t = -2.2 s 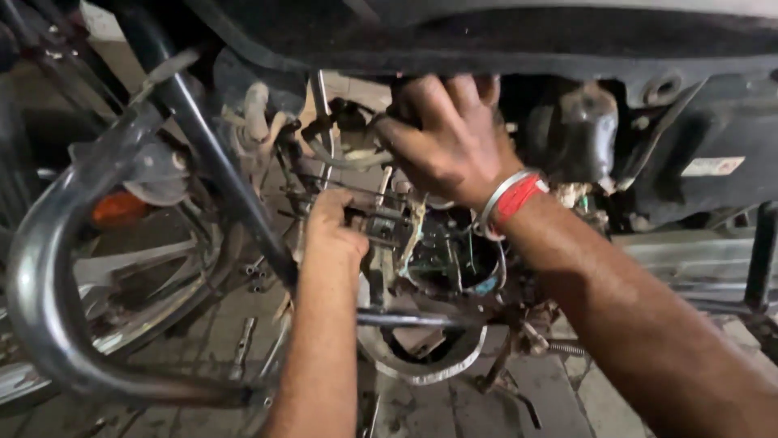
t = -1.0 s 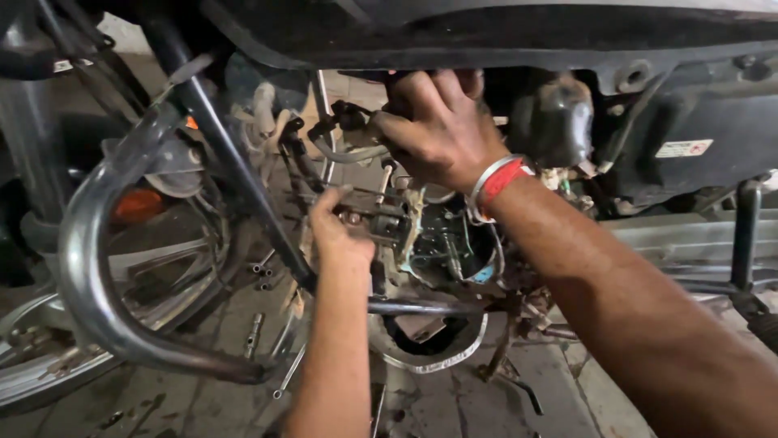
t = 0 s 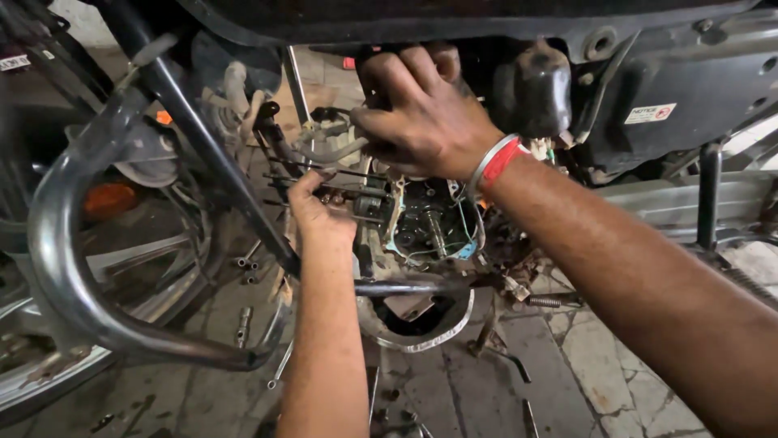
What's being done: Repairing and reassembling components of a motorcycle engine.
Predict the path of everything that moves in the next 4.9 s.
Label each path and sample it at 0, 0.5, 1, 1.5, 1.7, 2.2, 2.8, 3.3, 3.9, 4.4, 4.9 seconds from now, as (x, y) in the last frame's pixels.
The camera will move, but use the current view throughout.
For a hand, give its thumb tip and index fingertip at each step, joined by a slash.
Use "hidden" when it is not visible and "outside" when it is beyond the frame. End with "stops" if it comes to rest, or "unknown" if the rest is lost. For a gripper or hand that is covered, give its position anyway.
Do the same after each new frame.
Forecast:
left hand: (320, 172)/(322, 163) (329, 174)/(328, 166) (316, 175)/(323, 173) (321, 173)/(327, 167) (323, 167)/(330, 163) (321, 183)/(327, 179) (322, 183)/(325, 179) (322, 190)/(323, 185) (318, 190)/(322, 186) (319, 191)/(324, 187) (325, 197)/(328, 193)
right hand: (389, 164)/(357, 118) (521, 298)/(511, 289) (502, 252)/(494, 253) (505, 253)/(501, 245) (499, 257)/(497, 253) (501, 245)/(509, 252) (496, 247)/(508, 256) (502, 247)/(514, 256) (489, 237)/(525, 210) (503, 213)/(512, 201) (505, 207)/(503, 201)

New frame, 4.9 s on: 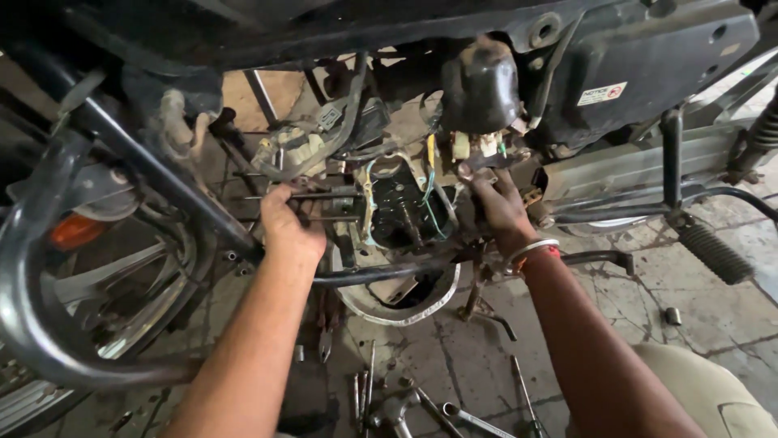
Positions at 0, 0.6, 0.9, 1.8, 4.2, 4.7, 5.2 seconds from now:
open engine crankcase with long studs: (400, 204) (394, 204) (395, 201) (396, 202) (411, 200) (417, 194) (406, 188)
left hand: (291, 187)/(294, 182) (283, 179)/(289, 173) (282, 183)/(286, 175) (289, 178)/(294, 173) (301, 181)/(305, 178) (279, 156)/(309, 151) (250, 157)/(310, 160)
right hand: (470, 175)/(470, 169) (445, 204)/(467, 157) (449, 202)/(466, 158) (467, 238)/(462, 241) unknown

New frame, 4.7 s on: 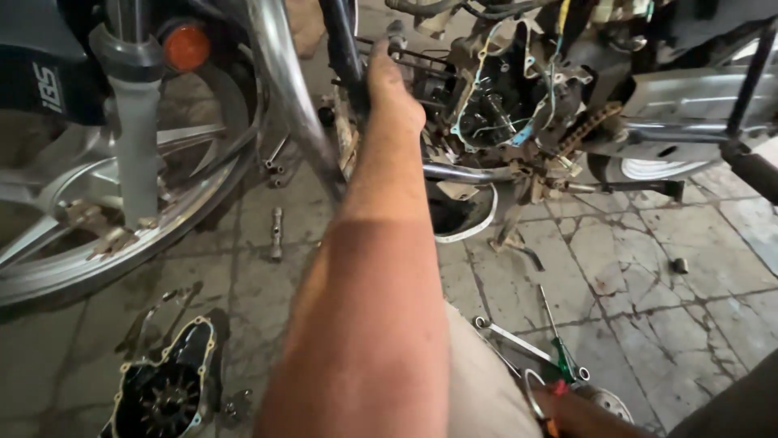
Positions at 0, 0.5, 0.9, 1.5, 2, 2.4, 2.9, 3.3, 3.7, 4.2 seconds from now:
open engine crankcase with long studs: (504, 95) (503, 82) (503, 85) (497, 87) (493, 96) (496, 99) (495, 100) (490, 100) (478, 101) (482, 103)
left hand: (385, 32)/(402, 41) (369, 20)/(401, 51) (391, 40)/(400, 57) (400, 52)/(400, 63) (380, 49)/(381, 71) (385, 51)/(387, 67) (387, 54)/(382, 60) (387, 61)/(384, 72) (374, 50)/(371, 62) (378, 50)/(384, 50)

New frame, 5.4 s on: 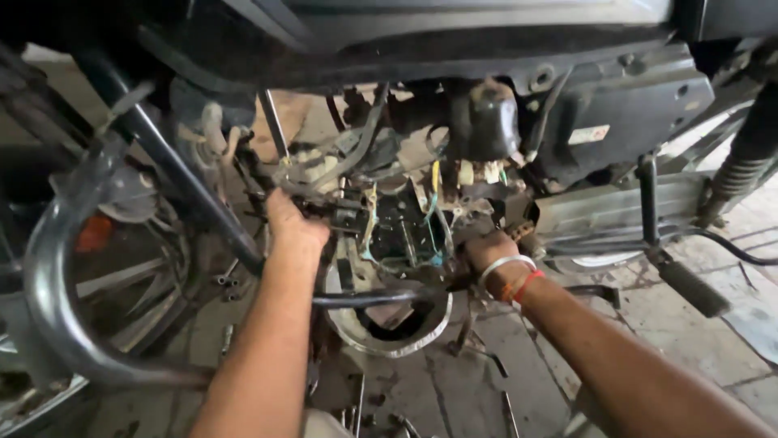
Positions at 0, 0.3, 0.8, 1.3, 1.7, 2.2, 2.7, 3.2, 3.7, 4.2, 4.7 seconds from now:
open engine crankcase with long studs: (404, 225) (406, 219) (407, 217) (406, 215) (409, 209) (394, 203) (389, 217) (393, 223) stops
left hand: (288, 169)/(305, 157) (290, 177)/(301, 163) (298, 182)/(306, 180) (302, 181)/(305, 186) (303, 180)/(311, 187) (305, 184)/(298, 181) (278, 177)/(287, 173) (266, 177)/(283, 176) (244, 184)/(263, 173) (250, 180)/(272, 166) (256, 177)/(276, 164)
right hand: (475, 245)/(480, 246) (470, 229)/(478, 231) (478, 242)/(487, 245) (478, 238)/(491, 244) (488, 247)/(497, 250) (499, 262)/(503, 250) (454, 241)/(484, 205) (471, 209)/(489, 204) (493, 175)/(482, 191) (495, 182)/(481, 179) (494, 174)/(476, 173)

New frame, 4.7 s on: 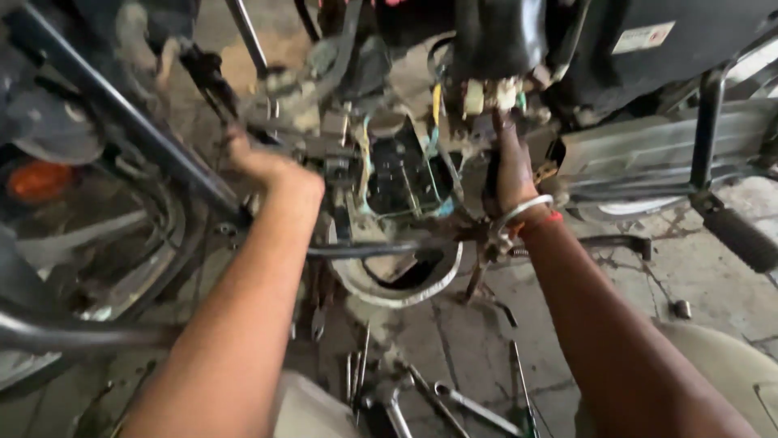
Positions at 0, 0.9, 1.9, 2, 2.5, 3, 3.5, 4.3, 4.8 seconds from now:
open engine crankcase with long studs: (399, 170) (412, 158) (415, 162) (419, 163) (421, 158) (425, 157) (420, 158) (427, 163) (431, 172)
left hand: (232, 121)/(256, 106) (260, 123)/(292, 119) (261, 126)/(283, 113) (263, 124)/(291, 111) (263, 125)/(277, 118) (275, 125)/(287, 122) (281, 131)/(286, 139) (288, 137)/(298, 132) (290, 136)/(303, 127)
right hand: (509, 104)/(488, 107) (518, 100)/(499, 89) (481, 118)/(464, 126) (482, 113)/(468, 125) (489, 104)/(476, 113) (505, 100)/(499, 118) (522, 135)/(529, 132) (479, 202)/(471, 227) (487, 213)/(477, 233)

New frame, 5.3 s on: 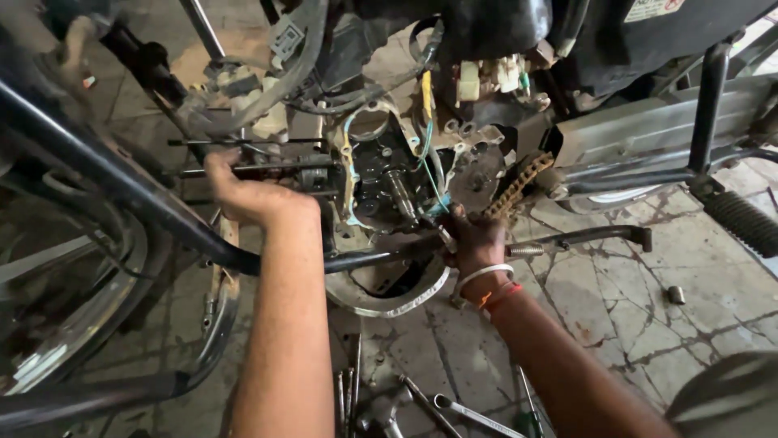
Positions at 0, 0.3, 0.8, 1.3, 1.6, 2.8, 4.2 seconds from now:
left hand: (218, 150)/(231, 153) (221, 159)/(234, 156) (225, 157)/(236, 148) (219, 183)/(234, 176) (218, 187)/(232, 173) (236, 185)/(245, 191) (236, 184)/(242, 187)
right hand: (454, 205)/(445, 221) (456, 206)/(451, 219) (456, 210)/(449, 221) (443, 190)/(436, 210) (462, 174)/(478, 183) (492, 110)/(469, 104) (501, 124)/(470, 106)

